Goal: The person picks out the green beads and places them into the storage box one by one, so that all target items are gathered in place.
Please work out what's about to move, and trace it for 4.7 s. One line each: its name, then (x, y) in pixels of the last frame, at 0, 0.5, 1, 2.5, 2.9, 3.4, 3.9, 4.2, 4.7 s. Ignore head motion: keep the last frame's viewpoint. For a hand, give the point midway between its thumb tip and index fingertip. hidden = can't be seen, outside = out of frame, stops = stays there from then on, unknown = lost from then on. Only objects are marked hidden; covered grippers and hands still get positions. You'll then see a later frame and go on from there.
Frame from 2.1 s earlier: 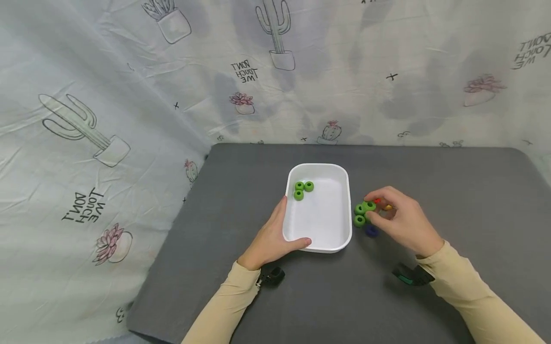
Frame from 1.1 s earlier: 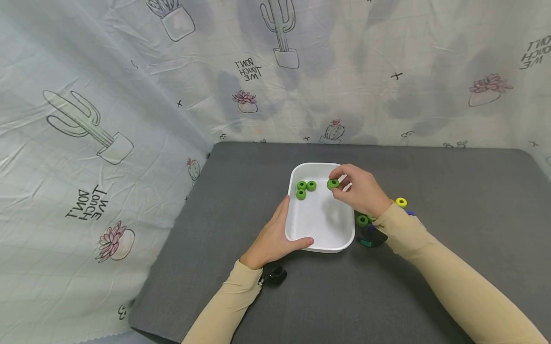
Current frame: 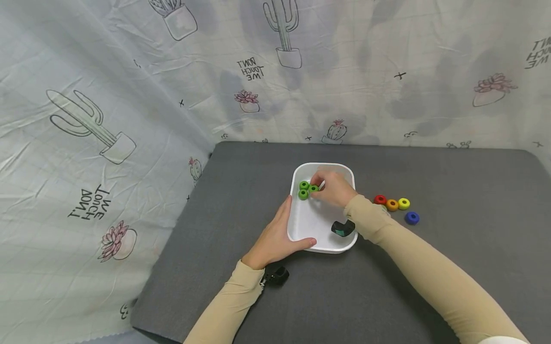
right hand: (310, 191) (310, 194) (311, 184) (375, 200) (383, 207) (383, 210) (381, 211) stops

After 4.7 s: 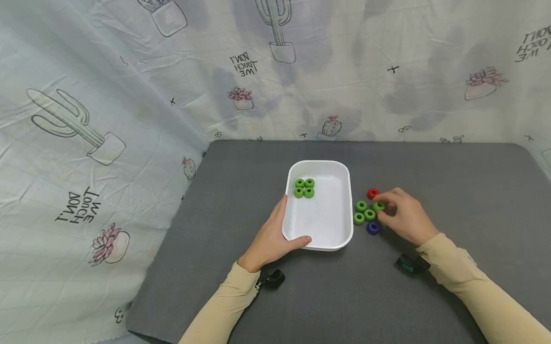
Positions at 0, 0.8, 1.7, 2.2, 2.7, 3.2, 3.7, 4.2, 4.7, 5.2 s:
green bead: (378, 206) (368, 197) (328, 188) (306, 185) (300, 196) (298, 200) stops
right hand: (375, 208) (365, 199) (325, 190) (302, 187) (296, 199) (297, 199) (305, 184) (329, 180) (347, 186) (361, 195)

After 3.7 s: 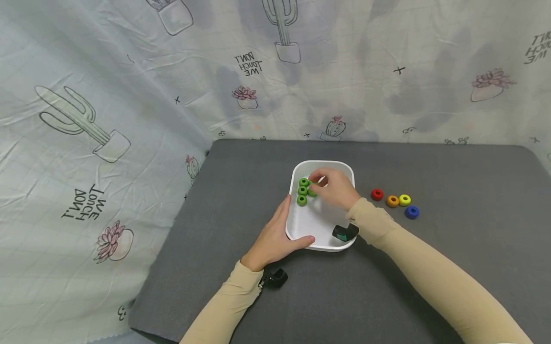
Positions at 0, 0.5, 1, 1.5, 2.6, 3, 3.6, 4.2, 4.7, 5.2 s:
green bead: (373, 216) (373, 216) (373, 216) (373, 216) (374, 214) (375, 214) (378, 214) (376, 203) (357, 194) (335, 186)
right hand: (308, 184) (332, 181) (350, 187) (364, 196) (373, 213) (373, 214) (376, 214) (374, 204) (354, 194) (332, 187)

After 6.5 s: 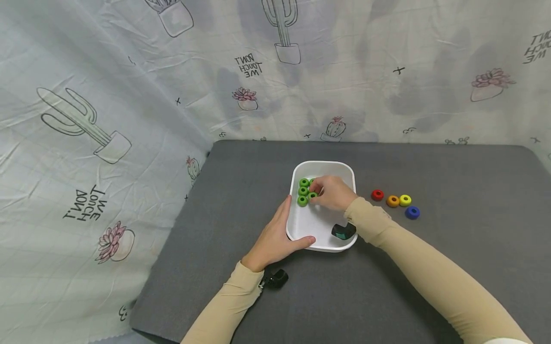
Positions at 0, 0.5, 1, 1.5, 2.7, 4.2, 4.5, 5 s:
green bead: (366, 207) (366, 207) (366, 207) (366, 207) (366, 207) (369, 204) (371, 199) (362, 196)
right hand: (309, 198) (310, 198) (315, 182) (335, 182) (370, 204) (368, 204) (368, 200) (359, 196)

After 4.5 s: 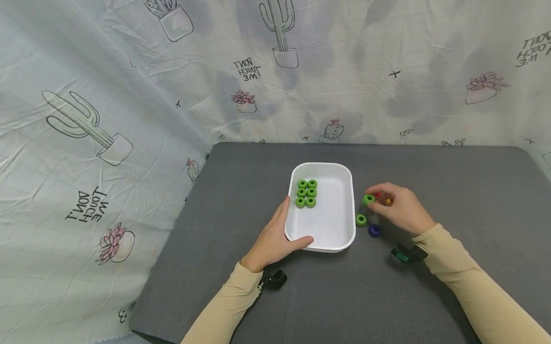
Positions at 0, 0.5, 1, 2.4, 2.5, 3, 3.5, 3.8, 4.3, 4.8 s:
green bead: (368, 199) (360, 196) (333, 195) (299, 208) stops
right hand: (366, 200) (356, 197) (332, 198) (295, 212) (295, 213) (303, 200) (321, 193) (332, 193) (347, 196) (361, 200)

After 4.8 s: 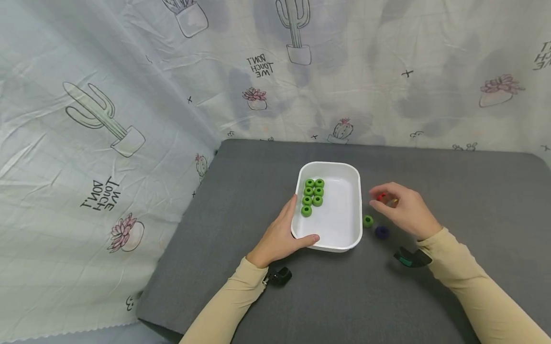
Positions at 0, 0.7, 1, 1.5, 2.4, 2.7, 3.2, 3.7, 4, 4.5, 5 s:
green bead: (368, 221) (368, 221) (370, 218) (374, 210) (366, 193) (351, 191) (334, 196) (320, 199) (319, 200) (318, 206) (317, 209)
right hand: (369, 200) (365, 218) (365, 220) (371, 212) (360, 194) (347, 193) (331, 198) (318, 203) (316, 203) stops

